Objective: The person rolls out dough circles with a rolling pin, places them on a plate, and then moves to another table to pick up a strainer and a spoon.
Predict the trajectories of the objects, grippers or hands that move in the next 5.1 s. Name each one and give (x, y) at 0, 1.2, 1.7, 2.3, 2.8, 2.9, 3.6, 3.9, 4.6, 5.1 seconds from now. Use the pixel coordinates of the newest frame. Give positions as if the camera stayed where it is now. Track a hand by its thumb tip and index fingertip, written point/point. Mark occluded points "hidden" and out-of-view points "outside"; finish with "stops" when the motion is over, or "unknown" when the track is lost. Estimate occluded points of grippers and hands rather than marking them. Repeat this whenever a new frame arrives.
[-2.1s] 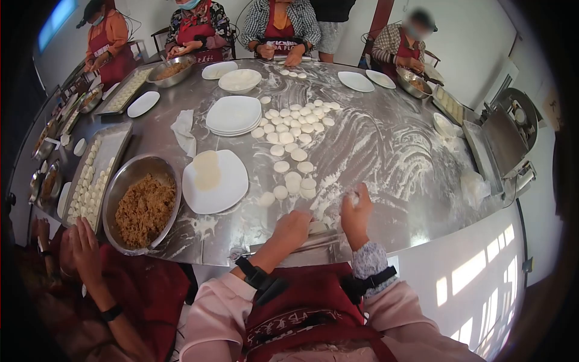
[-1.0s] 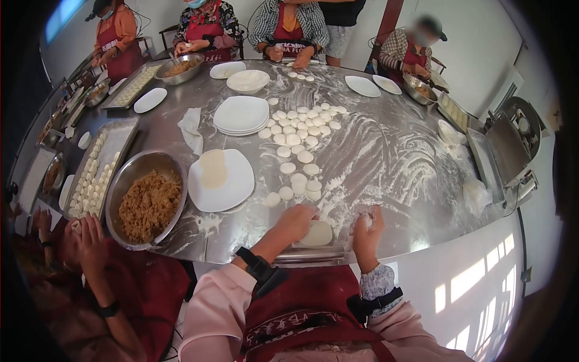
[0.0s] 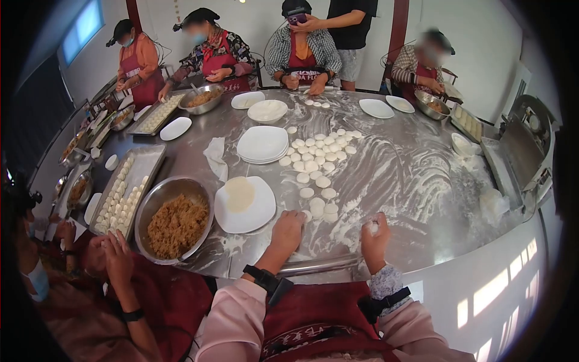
dough circle: (293, 216) (335, 253) (338, 255) (334, 249) (335, 246) (337, 246) (341, 251) (339, 251) (335, 251) (335, 254)
left hand: (298, 225)/(302, 216) (336, 248)/(335, 245) (333, 247)/(331, 244) (337, 244)/(335, 241) (340, 239)/(339, 234) (341, 241)/(340, 236) (337, 248)/(337, 244) (335, 242)/(337, 240) stops
right hand: (367, 225)/(368, 223) (366, 229)/(368, 226) (370, 237)/(373, 233) (362, 216)/(366, 210) (357, 208)/(361, 203) (359, 211)/(364, 206) (367, 227)/(371, 222) (366, 228)/(370, 224) (361, 212)/(365, 208) (361, 212)/(364, 208)

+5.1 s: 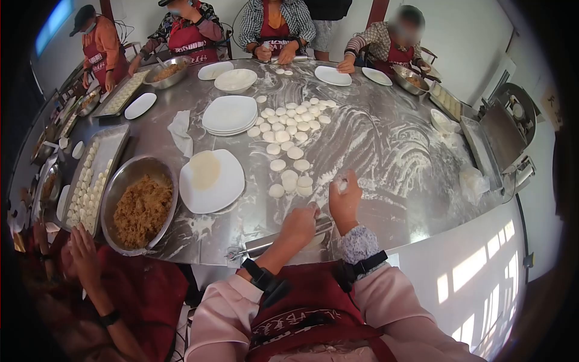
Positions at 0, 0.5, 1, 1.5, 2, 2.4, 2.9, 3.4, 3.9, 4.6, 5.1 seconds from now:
steel rolling pin with handle: (289, 236) (289, 236) (291, 239) (295, 247) (294, 247) (299, 247) (292, 236) (293, 236) (296, 241) (294, 240) (301, 247)
dough circle: (312, 231) (311, 231) (311, 231) (311, 230) (206, 170) stops
dough circle: (276, 191) (276, 191) (276, 191) (276, 191) (277, 191) (286, 224) (310, 223) (312, 224) (314, 231) (312, 231) (321, 193)
left hand: (314, 217)/(315, 213) (314, 216)/(315, 214) (313, 218)/(316, 215) (310, 226)/(313, 221) (271, 191)/(274, 184) (287, 226)/(286, 216) (314, 216)/(314, 214) (315, 218)/(312, 213) (312, 220)/(309, 215) (308, 223)/(306, 220) (318, 199)/(316, 195)
right hand: (339, 186)/(342, 181) (336, 183)/(341, 177) (338, 185)/(341, 180) (348, 204)/(350, 199) (350, 203)/(353, 200) (349, 205)/(353, 202) (338, 183)/(342, 179) (340, 187)/(343, 183) (345, 198)/(349, 193) (342, 194)/(346, 189) (351, 207)/(353, 205)

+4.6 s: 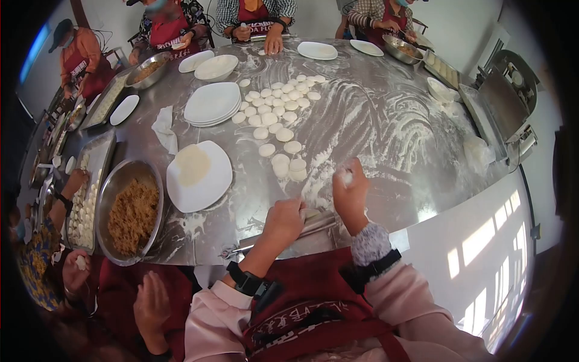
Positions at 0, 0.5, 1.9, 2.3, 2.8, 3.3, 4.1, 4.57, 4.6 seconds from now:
steel rolling pin with handle: (289, 232) (298, 239) (294, 233) (288, 230) (291, 234) (292, 237) (290, 243) (297, 244) (298, 244)
dough circle: (310, 218) (315, 176) (311, 211) (310, 215) (312, 215) (312, 216) (190, 163) stops
dough circle: (281, 170) (281, 170) (281, 170) (281, 170) (281, 170) (281, 170) (281, 170) (276, 193) (274, 200)
left hand: (304, 211)/(302, 207) (311, 184)/(309, 180) (301, 206)/(304, 201) (307, 206)/(309, 200) (303, 208)/(304, 198) (303, 209)/(303, 206) (206, 182)/(200, 171) (284, 206)/(284, 198) (285, 211)/(284, 205)
right hand: (338, 175)/(342, 169) (349, 189)/(351, 187) (340, 178)/(343, 171) (336, 169)/(340, 165) (342, 177)/(346, 174) (346, 184)/(348, 180) (349, 186)/(352, 184) stops

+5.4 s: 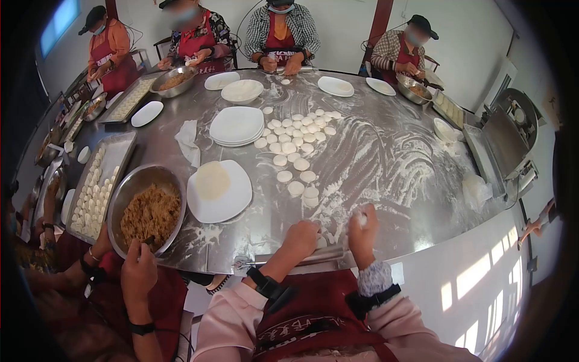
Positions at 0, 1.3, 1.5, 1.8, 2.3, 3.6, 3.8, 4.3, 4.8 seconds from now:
dough circle: (318, 241) (322, 236) (323, 242) (322, 240) (320, 243) (322, 238) (321, 240) (317, 238) (216, 181)
left hand: (317, 233)/(315, 232) (319, 226)/(318, 223) (316, 235)/(317, 231) (317, 231)/(319, 227) (315, 231)/(317, 229) (317, 230)/(318, 226) (317, 230)/(321, 229) (317, 233)/(319, 229) (228, 193)/(224, 184)
right hand: (353, 216)/(355, 211) (350, 203)/(352, 201) (351, 211)/(355, 208) (352, 214)/(356, 211) (353, 220)/(357, 216) (352, 214)/(357, 209) (350, 207)/(354, 204) (351, 205)/(355, 202) (356, 215)/(358, 213)

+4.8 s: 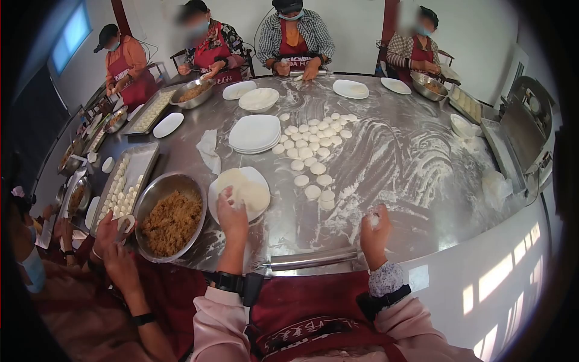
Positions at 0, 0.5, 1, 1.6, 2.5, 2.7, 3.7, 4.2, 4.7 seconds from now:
steel rolling pin with handle: (314, 260) (320, 256) (316, 258) (315, 252) (317, 254) (314, 251) stops
dough circle: (327, 205) (321, 211) (301, 237) (333, 236) (339, 240) stops
dough circle: (327, 195) (325, 202) (308, 226) stops
left hand: (245, 198)/(241, 189) (326, 219)/(330, 213) (305, 235)/(300, 230) (336, 234)/(335, 231) (332, 233)/(332, 229) (334, 235)/(335, 231) (334, 227)/(335, 224) (337, 228)/(339, 223) (337, 230)/(340, 226)
right hand: (369, 216)/(371, 214) (367, 213)/(370, 211) (368, 214)/(370, 212) (361, 206)/(365, 201) (365, 211)/(367, 207) (360, 203)/(363, 201) (354, 193)/(359, 190) (357, 196)/(359, 192) (359, 200)/(363, 197)

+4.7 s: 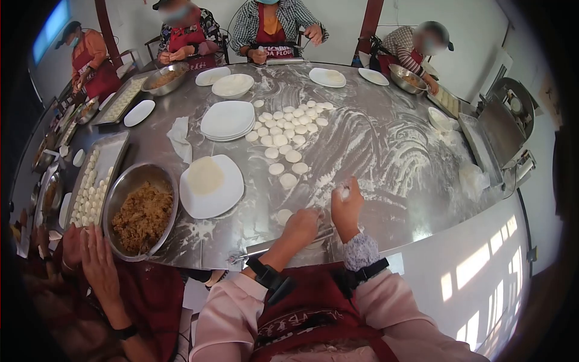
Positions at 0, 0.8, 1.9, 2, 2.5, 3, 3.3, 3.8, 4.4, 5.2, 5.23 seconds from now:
steel rolling pin with handle: (292, 241) (293, 242) (295, 247) (298, 253) (295, 248) (300, 250) (299, 251) (298, 251) (318, 254) (308, 254) (307, 253)
dough circle: (314, 233) (313, 234) (316, 230) (311, 233) (208, 177) stops
dough circle: (284, 217) (284, 217) (284, 217) (284, 217) (285, 218) (288, 230) (305, 233) (312, 234) hidden hidden hidden
left hand: (315, 220)/(318, 216) (310, 223)/(313, 218) (308, 228)/(312, 220) (303, 231)/(307, 223) (282, 216)/(286, 206) (288, 232)/(282, 221) (299, 227)/(301, 221) (309, 227)/(307, 225) (310, 236)/(313, 225) stops
right hand: (338, 189)/(343, 186) (339, 190)/(343, 187) (345, 200)/(348, 195) (349, 210)/(351, 207) (347, 202)/(349, 201) (349, 206)/(351, 206) (349, 207)/(351, 207) (350, 210)/(350, 208) (364, 207)/(376, 196) (355, 206)/(362, 194) (356, 206)/(363, 195)

